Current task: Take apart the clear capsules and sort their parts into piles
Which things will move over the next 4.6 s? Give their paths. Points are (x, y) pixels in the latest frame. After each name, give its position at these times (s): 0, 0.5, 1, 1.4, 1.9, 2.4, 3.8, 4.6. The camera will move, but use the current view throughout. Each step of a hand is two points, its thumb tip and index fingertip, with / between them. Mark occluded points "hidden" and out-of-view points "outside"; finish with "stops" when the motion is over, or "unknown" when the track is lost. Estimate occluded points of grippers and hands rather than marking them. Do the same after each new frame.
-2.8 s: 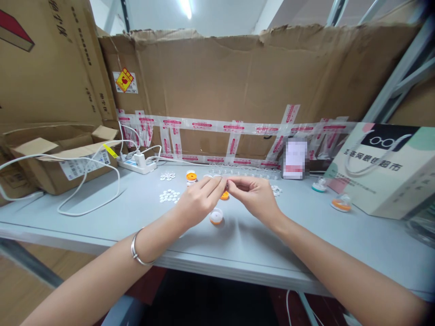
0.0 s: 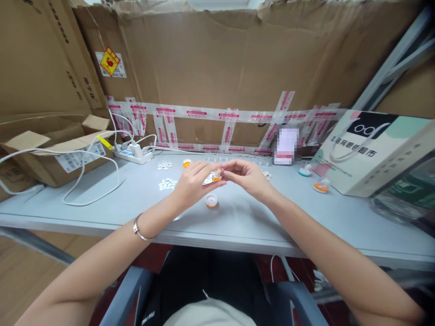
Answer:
small white plastic insert: (220, 172) (252, 160) hidden hidden hidden hidden hidden hidden
white round cup: (211, 200) (214, 194) (214, 185) (216, 189) (216, 185) (216, 167) stops
orange round base: (211, 206) hidden hidden hidden (211, 191) (212, 190) (215, 188) (215, 188)
left hand: (223, 181)/(222, 168) (213, 201)/(217, 188) (215, 190)/(218, 183) (216, 196)/(219, 180) (212, 197)/(218, 180) (212, 197)/(215, 178) (214, 190)/(211, 194) (183, 178)/(180, 182)
right hand: (224, 173)/(222, 170) (253, 160)/(251, 158) (261, 163)/(262, 164) (225, 187)/(227, 182) (216, 191)/(216, 184) (217, 172)/(214, 162) (216, 194)/(213, 189) (217, 194)/(212, 188)

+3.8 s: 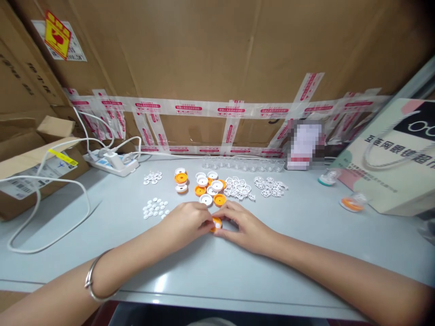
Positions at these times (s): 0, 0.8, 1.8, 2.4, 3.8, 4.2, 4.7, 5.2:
left hand: (214, 225)/(210, 229) (172, 203)/(169, 208) (216, 232)/(216, 225) (215, 231)/(215, 224) (175, 198)/(173, 204) (211, 224)/(209, 227) (210, 228)/(207, 232) (211, 233)/(205, 236)
right hand: (218, 233)/(213, 223) (219, 232)/(211, 220) (218, 229)/(219, 228) (221, 224)/(223, 230) (219, 231)/(216, 214) (214, 237)/(213, 225) stops

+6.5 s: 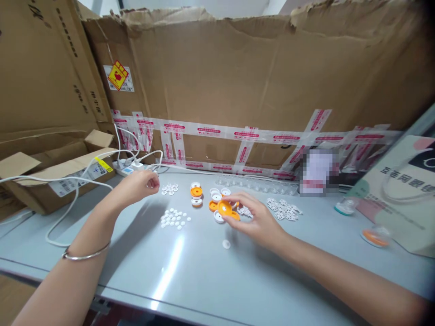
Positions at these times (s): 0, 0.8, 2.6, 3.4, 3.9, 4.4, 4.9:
orange round base: (225, 208) (197, 182) (195, 185) stops
clear capsule dome: (379, 233) (379, 233) (379, 233) (257, 237) (239, 236) (242, 239) (250, 227)
orange round cup: (374, 239) (374, 239) (374, 239) (252, 246) (235, 243) (237, 246) (243, 235)
left hand: (157, 188)/(157, 188) (155, 198)/(158, 199) (222, 230)/(236, 221) (210, 223)/(211, 228) (155, 189)/(146, 195) (165, 185)/(157, 194) (229, 240)/(224, 220)
right hand: (227, 216)/(222, 203) (198, 184)/(194, 177) (413, 207)/(404, 202) (254, 245)/(242, 227) (237, 246)/(233, 223) (239, 245)/(237, 221) (239, 233)/(242, 219)

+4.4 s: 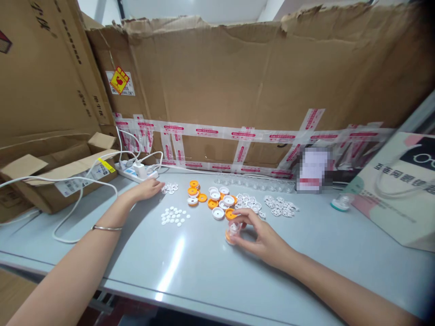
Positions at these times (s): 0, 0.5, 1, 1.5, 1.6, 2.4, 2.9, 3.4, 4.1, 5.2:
clear capsule dome: (235, 229) (240, 219) (234, 228) (247, 203) (245, 188) hidden hidden hidden hidden hidden
orange round cup: (231, 236) (235, 228) (227, 235) (229, 239) (230, 243) (227, 237) (229, 241) (229, 246) (228, 259) (229, 261)
small white plastic insert: hidden hidden (232, 231) (231, 236) (233, 239) (229, 234) (231, 236) (231, 239) (235, 242) (243, 210)
left hand: (165, 184)/(157, 193) (225, 233)/(221, 215) (232, 244)/(230, 238) (230, 252)/(234, 239) (231, 253)/(237, 240) (229, 251)/(234, 239) (233, 253)/(235, 244) (233, 258)/(236, 245) (235, 269)/(231, 254) (235, 216)/(243, 210)
right hand: (235, 238)/(233, 216) (235, 226)/(237, 214) (234, 237)/(228, 222) (246, 212)/(242, 196) (242, 196)/(238, 181) (211, 173)/(210, 166) (231, 241)/(229, 237) (232, 244)/(228, 239) (236, 248)/(232, 240) (245, 220)/(249, 213)

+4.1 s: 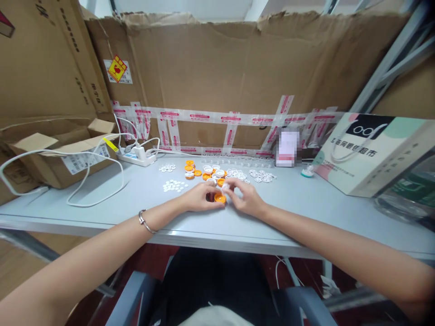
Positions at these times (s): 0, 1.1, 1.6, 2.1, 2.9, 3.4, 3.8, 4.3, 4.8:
small white plastic insert: (225, 187) (229, 158) (225, 163) (226, 166) (227, 167) (220, 159) (219, 161) (224, 163) (226, 164)
left hand: (225, 205)/(222, 200) (223, 163)/(229, 159) (221, 166)/(227, 161) (223, 169)/(228, 167) (225, 170)/(229, 165) (218, 164)/(224, 156) (218, 163)/(224, 160) (222, 166)/(223, 164) (220, 167)/(227, 163)
right hand: (226, 191)/(222, 187) (230, 162)/(234, 162) (229, 162)/(224, 163) (229, 166)/(222, 160) (227, 165)/(225, 168) (240, 160)/(237, 159) (236, 161)/(232, 162) (227, 165)/(223, 165) (229, 163)/(221, 162)

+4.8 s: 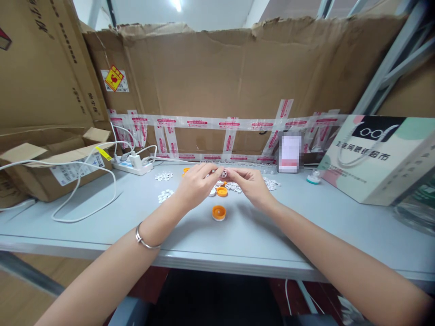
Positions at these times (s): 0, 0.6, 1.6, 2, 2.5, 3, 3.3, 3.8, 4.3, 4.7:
orange round cup: (219, 212) (219, 212) (219, 212) (219, 212) (219, 212) (219, 212) (219, 212) (220, 203) (217, 191) (221, 191)
white round base: (219, 219) (219, 219) (219, 219) (219, 219) (219, 219) (219, 219) (219, 219) (218, 208) (217, 197) (216, 205)
small white plastic insert: (224, 173) (225, 174) (220, 167) (222, 173) (238, 161) hidden hidden hidden hidden hidden
left hand: (217, 175)/(225, 171) (217, 178)/(222, 177) (216, 173)/(220, 166) (220, 178)/(223, 174) (220, 178)/(223, 171) (219, 177)/(221, 172) (214, 178)/(217, 181) (206, 197)/(212, 200) (225, 204)/(218, 201) (221, 210)/(216, 207)
right hand: (227, 171)/(219, 170) (226, 173)/(220, 172) (240, 162)/(239, 163) (223, 176)/(221, 179) (238, 160)/(240, 165) (259, 169)/(269, 177) (239, 169)/(250, 177) (218, 213)/(218, 205) (215, 196)/(222, 197) (218, 204)/(220, 203)

